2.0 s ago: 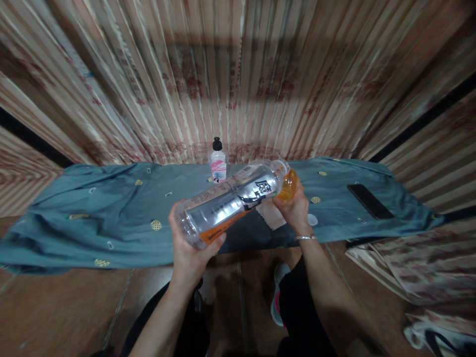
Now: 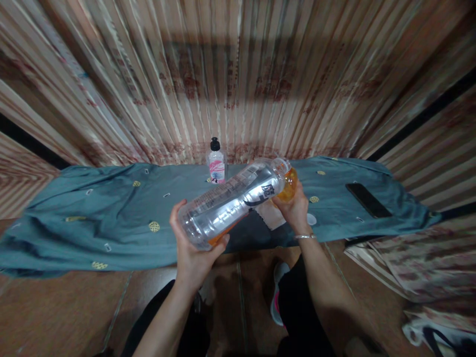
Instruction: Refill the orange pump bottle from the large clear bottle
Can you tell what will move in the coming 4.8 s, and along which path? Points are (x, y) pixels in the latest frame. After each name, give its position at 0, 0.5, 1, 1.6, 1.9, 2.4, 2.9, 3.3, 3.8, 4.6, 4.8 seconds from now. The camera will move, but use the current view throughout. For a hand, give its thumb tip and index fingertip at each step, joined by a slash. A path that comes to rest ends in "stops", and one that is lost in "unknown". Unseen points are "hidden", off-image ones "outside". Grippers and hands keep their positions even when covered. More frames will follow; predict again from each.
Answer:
left hand: (226, 232)/(184, 203) (232, 237)/(187, 201) (229, 234)/(187, 202) (230, 237)/(189, 203) (229, 236)/(192, 207) (227, 236)/(196, 210) (224, 233)/(198, 208) (224, 234)/(199, 209) (221, 230)/(199, 205) (218, 232)/(194, 204) (218, 230)/(195, 205)

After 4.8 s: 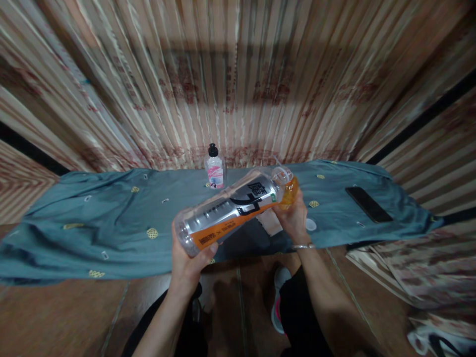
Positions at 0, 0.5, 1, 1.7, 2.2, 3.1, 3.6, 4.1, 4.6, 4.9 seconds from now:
large clear bottle with silver and orange label: (230, 211) (230, 212) (229, 212) (227, 212) (227, 210) (223, 211) (228, 206) (228, 198) (222, 205) (216, 208)

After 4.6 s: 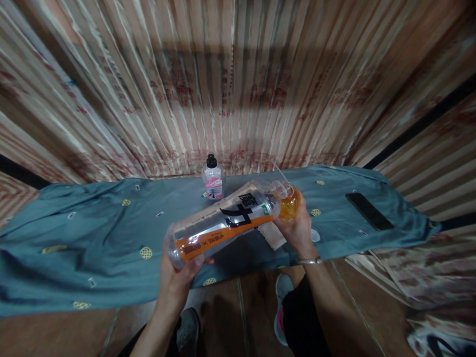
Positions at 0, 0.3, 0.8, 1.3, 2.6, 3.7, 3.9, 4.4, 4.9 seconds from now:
left hand: (203, 249)/(188, 226) (198, 253)/(183, 229) (198, 255)/(184, 228) (202, 249)/(186, 229) (199, 250)/(182, 229) (198, 255)/(178, 230) (197, 255)/(179, 231) stops

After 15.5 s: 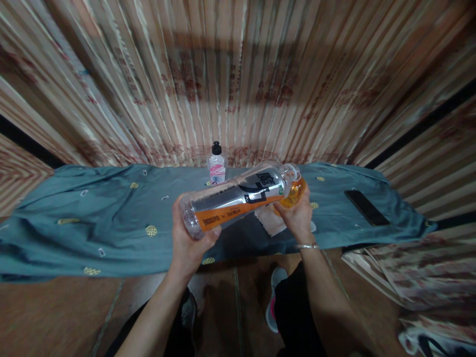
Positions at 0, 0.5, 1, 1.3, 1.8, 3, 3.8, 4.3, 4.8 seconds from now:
large clear bottle with silver and orange label: (237, 198) (237, 199) (238, 199) (238, 199) (238, 199) (241, 199) (246, 197) (236, 194) (238, 198)
left hand: (219, 225)/(191, 196) (220, 226)/(192, 196) (220, 227)/(193, 197) (221, 227)/(193, 196) (223, 228)/(193, 196) (224, 228)/(196, 197) (227, 223)/(203, 199) (217, 216)/(199, 197) (213, 219)/(203, 203)

